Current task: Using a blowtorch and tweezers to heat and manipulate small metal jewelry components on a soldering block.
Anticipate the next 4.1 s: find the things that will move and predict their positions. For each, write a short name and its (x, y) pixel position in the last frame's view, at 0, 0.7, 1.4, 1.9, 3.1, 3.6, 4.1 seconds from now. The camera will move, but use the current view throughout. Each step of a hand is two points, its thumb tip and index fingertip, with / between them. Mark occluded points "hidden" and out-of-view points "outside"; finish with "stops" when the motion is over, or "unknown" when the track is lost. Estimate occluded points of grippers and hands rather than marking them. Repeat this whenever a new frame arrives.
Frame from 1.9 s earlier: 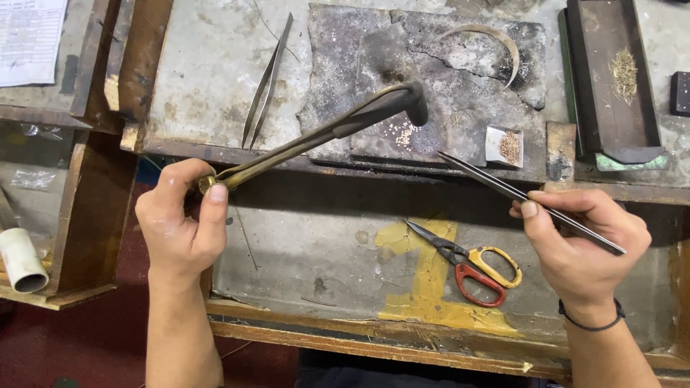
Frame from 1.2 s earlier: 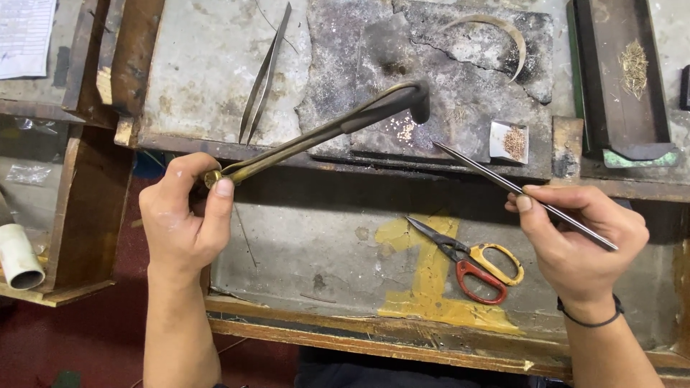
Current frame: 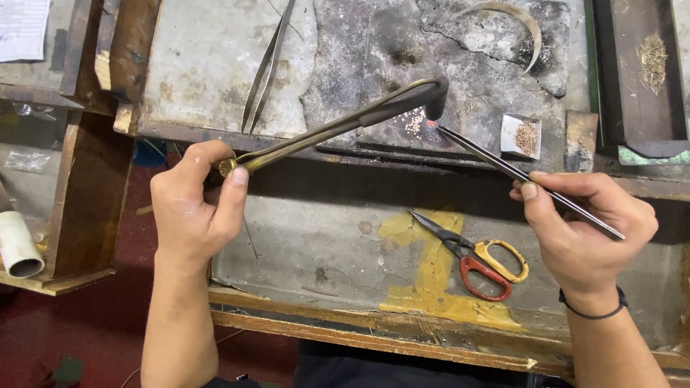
brass blowtorch with black nozzle: (343, 125) (343, 124) (335, 116) (333, 117) (328, 120) (326, 120) (318, 108)
long steel tweezers: (532, 182) (535, 176) (538, 173) (555, 182) (643, 182) (571, 188) (535, 169)
left hand: (238, 169)/(230, 155) (238, 169)/(230, 154) (225, 171)/(217, 156) (224, 171)/(216, 156) (223, 173)/(213, 158) (214, 176)/(207, 160) (208, 171)/(202, 160)
right hand: (526, 179)/(538, 177) (531, 172)/(541, 169) (534, 169)/(545, 168) (548, 175)/(560, 175) (657, 185)/(668, 178) (569, 186)/(585, 169) (535, 166)/(544, 166)

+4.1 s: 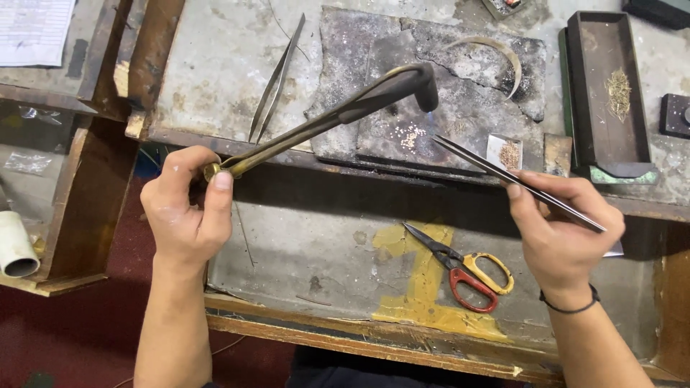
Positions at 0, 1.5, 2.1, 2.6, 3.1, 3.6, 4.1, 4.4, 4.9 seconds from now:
brass blowtorch with black nozzle: (325, 121) (337, 134) (342, 145) (348, 150) (350, 151) (350, 151) (333, 131) (313, 120) (315, 124)
long steel tweezers: (519, 183) (536, 195) (540, 204) (538, 204) (536, 204) (533, 202) (532, 202) (591, 200) (610, 196)
left hand: (221, 174)/(214, 164) (232, 176)/(226, 164) (239, 179)/(232, 163) (246, 180)/(239, 164) (247, 180)/(240, 165) (247, 180)/(239, 166) (229, 175)/(222, 162) (213, 172)/(206, 159) (219, 174)/(210, 161)
right hand: (518, 180)/(526, 181) (535, 192)/(544, 188) (535, 199)/(545, 199) (533, 199)/(543, 198) (535, 199)/(544, 196) (528, 199)/(539, 197) (528, 199)/(538, 198) (597, 202)/(610, 203) (616, 199)/(629, 197)

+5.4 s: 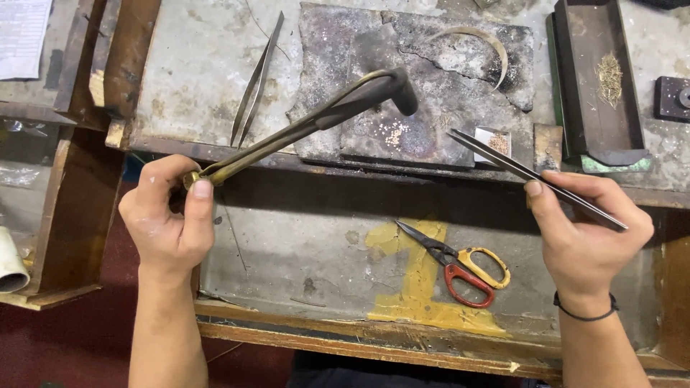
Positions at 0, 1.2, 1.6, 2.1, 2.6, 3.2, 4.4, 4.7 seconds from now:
long steel tweezers: (538, 180) (532, 199) (514, 192) (506, 179) (497, 168) (498, 165) (465, 185) (490, 183)
right hand: (536, 177)/(550, 176) (530, 195)/(540, 189) (514, 188)/(522, 190) (508, 177)/(519, 175) (501, 167)/(508, 164) (501, 166)/(507, 163) (467, 185)/(470, 187) (487, 180)/(497, 183)

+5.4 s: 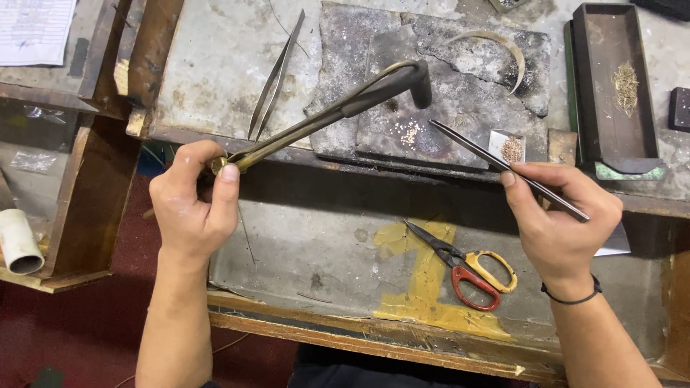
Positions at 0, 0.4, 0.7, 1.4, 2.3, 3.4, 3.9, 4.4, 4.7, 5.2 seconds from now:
brass blowtorch with black nozzle: (328, 115) (324, 113) (322, 111) (320, 108) (336, 120) (344, 126) stops
long steel tweezers: (509, 170) (517, 151) (533, 150) (512, 170) (543, 187) (541, 187) (524, 173) stops
left hand: (228, 167)/(222, 157) (226, 167)/(218, 157) (222, 165)/(215, 157) (220, 165)/(212, 155) (239, 165)/(233, 156) (249, 166)/(242, 157) stops
right hand: (512, 169)/(519, 167) (516, 151)/(525, 150) (534, 149)/(547, 149) (515, 169)/(522, 166) (541, 182)/(548, 179) (536, 178)/(546, 181) (523, 167)/(532, 168) stops

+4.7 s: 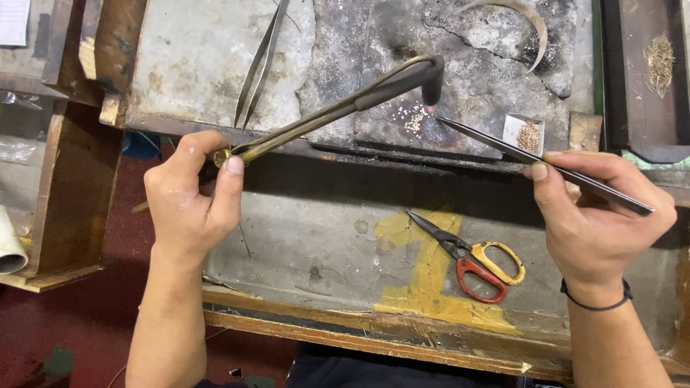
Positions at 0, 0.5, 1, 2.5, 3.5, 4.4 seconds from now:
brass blowtorch with black nozzle: (340, 109) (342, 109) (332, 102) (326, 103) (330, 104) (340, 111)
long steel tweezers: (544, 164) (543, 164) (543, 164) (569, 167) (571, 160) (552, 171)
left hand: (233, 159)/(224, 145) (235, 159)/(225, 145) (219, 160)/(212, 147) (215, 163)/(207, 149) (217, 164)/(208, 150) (232, 162)/(222, 148)
right hand: (540, 157)/(554, 157) (541, 158)/(552, 158) (539, 157)/(552, 159) (568, 166)/(584, 163) (567, 160)/(583, 158) (550, 167)/(564, 167)

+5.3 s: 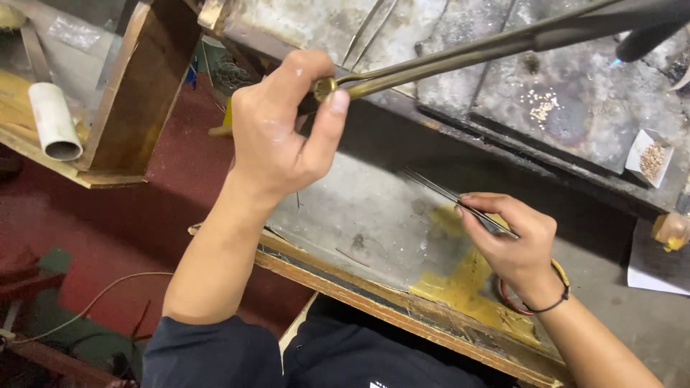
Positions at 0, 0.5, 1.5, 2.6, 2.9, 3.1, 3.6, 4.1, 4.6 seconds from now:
brass blowtorch with black nozzle: (507, 45) (507, 47) (487, 49) (481, 72) (479, 75) (478, 78) (480, 77) stops
long steel tweezers: (461, 204) (450, 180) (674, 229) (662, 219) (665, 218) (655, 205) (653, 201) stops
left hand: (335, 91)/(333, 79) (336, 95)/(333, 79) (341, 91)/(335, 78) (358, 97)/(348, 86) stops
right hand: (461, 210)/(464, 206) (450, 187)/(445, 179) (684, 234)/outside (665, 218)/(678, 227) (669, 218)/(683, 228) (658, 205)/(668, 212) (658, 201)/(668, 209) stops

